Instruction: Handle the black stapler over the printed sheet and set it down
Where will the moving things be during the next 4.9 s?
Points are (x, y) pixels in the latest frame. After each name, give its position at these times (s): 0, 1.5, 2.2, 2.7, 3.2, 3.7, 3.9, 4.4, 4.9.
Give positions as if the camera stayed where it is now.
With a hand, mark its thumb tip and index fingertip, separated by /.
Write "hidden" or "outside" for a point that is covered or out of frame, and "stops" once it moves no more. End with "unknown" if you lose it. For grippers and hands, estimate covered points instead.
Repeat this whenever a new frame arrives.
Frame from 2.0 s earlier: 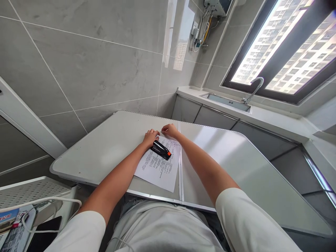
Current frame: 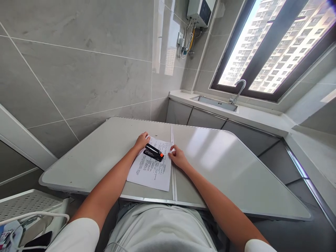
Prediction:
black stapler with orange button: (154, 153) (173, 155) (173, 155) (173, 154) (173, 153) stops
printed white paper sheet: (151, 164) (176, 168) stops
left hand: (149, 137)/(149, 138) (162, 156)/(169, 155) (167, 160)/(166, 156) (166, 161)/(166, 155) (166, 159)/(163, 154) stops
right hand: (170, 154)/(171, 151) (185, 157)/(181, 158) (175, 156)/(174, 150) (176, 156)/(174, 151) (177, 155)/(175, 150) (187, 147)/(187, 156) (186, 149)/(190, 157) (186, 151)/(192, 157) (187, 152)/(191, 156)

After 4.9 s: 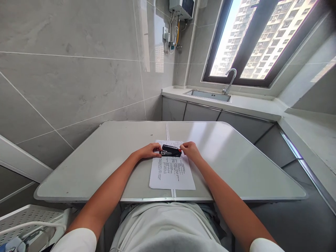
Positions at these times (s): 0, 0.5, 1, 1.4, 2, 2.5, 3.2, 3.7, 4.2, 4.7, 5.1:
black stapler with orange button: (171, 151) (171, 151) (170, 151) (171, 151) (174, 144) (168, 148) (168, 149) (176, 145) (170, 152) stops
left hand: (162, 157)/(160, 153) (162, 157)/(160, 153) (162, 157)/(159, 153) (161, 158)/(161, 153) (157, 137)/(164, 142) (154, 136)/(163, 139) (153, 136)/(161, 139) (151, 140)/(149, 138) (152, 143)/(151, 137) (157, 140)/(153, 137) (164, 142)/(161, 138)
right hand: (182, 148)/(187, 152) (183, 148)/(187, 153) (175, 146)/(178, 149) (171, 154)/(171, 150) (178, 146)/(176, 143) (176, 153)/(167, 152) (174, 154)/(167, 154) (176, 148)/(177, 144) (171, 155)/(171, 151) (171, 157)/(171, 151) (169, 152)/(168, 146)

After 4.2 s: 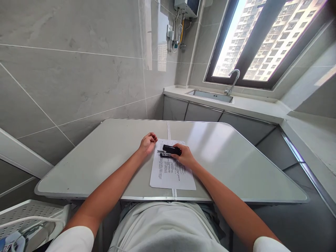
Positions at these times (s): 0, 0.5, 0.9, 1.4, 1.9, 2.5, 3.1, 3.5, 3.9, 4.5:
left hand: (154, 142)/(152, 136) (159, 139)/(155, 136) (166, 142)/(162, 137) (169, 151)/(172, 142) (167, 147)/(169, 143) (150, 138)/(152, 132) (155, 141)/(157, 136) (155, 142)/(158, 137) (155, 142)/(158, 137) (153, 141)/(155, 136)
right hand: (172, 155)/(172, 150) (172, 156)/(172, 151) (171, 152)/(170, 145) (171, 151)/(168, 152) (184, 140)/(182, 140) (193, 143)/(190, 144) (191, 142)/(189, 143) (189, 143)/(187, 145) (189, 143)/(187, 143) (195, 144)/(194, 140)

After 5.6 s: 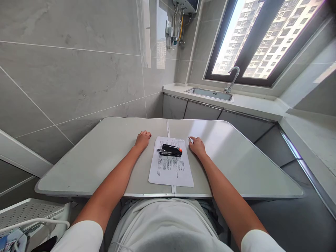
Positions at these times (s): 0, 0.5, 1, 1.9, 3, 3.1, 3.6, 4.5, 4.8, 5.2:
black stapler with orange button: (171, 150) (171, 150) (173, 146) (173, 145) (175, 147) (175, 148) (174, 148) (186, 137) (195, 139) (190, 142)
left hand: (149, 136)/(151, 137) (156, 136)/(157, 138) (161, 137)/(163, 138) (165, 143)/(166, 144) (165, 145)/(166, 148) (165, 146)/(166, 148) (166, 146)/(164, 146) (163, 143)/(164, 138) (162, 146)/(164, 141) (159, 142)/(163, 139)
right hand: (191, 142)/(190, 138) (178, 142)/(177, 144) (173, 148)/(174, 143) (174, 147)/(175, 142) (176, 149)/(176, 144) (175, 149)/(175, 144) (174, 150)/(174, 145) (186, 139)/(187, 135) (194, 140)/(196, 137) (190, 144)/(190, 140)

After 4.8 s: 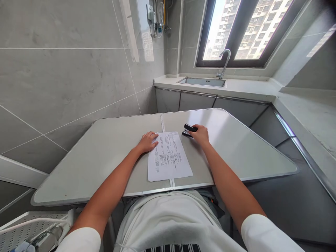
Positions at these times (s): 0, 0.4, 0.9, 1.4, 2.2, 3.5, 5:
black stapler with orange button: (190, 131) (185, 134) (184, 135) (181, 135) (179, 136) (178, 136) (185, 133)
right hand: (189, 132)/(190, 129) (185, 136)/(184, 133) (184, 137)/(181, 133) (181, 138)/(177, 134) (179, 138)/(174, 134) (180, 138)/(173, 134) (186, 136)/(187, 135)

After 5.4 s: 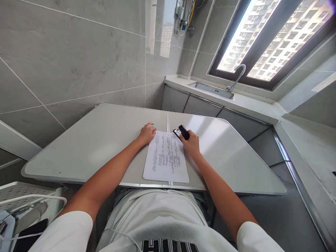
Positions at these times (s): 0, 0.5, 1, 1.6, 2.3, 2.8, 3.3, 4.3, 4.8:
black stapler with orange button: (182, 133) (163, 143) (185, 148) stops
printed white paper sheet: (166, 156) (168, 158) (192, 162) (193, 161) (193, 161) (193, 161) (193, 161) (190, 163) (188, 163)
left hand: (154, 132)/(156, 131) (147, 130)/(143, 125) stops
right hand: (181, 135)/(184, 137) (165, 146)/(168, 146) (186, 150)/(190, 150) (208, 132)/(207, 140) (206, 137)/(206, 140) (206, 137)/(206, 140) (205, 135)/(206, 139) (182, 138)/(180, 134) (179, 138)/(177, 133)

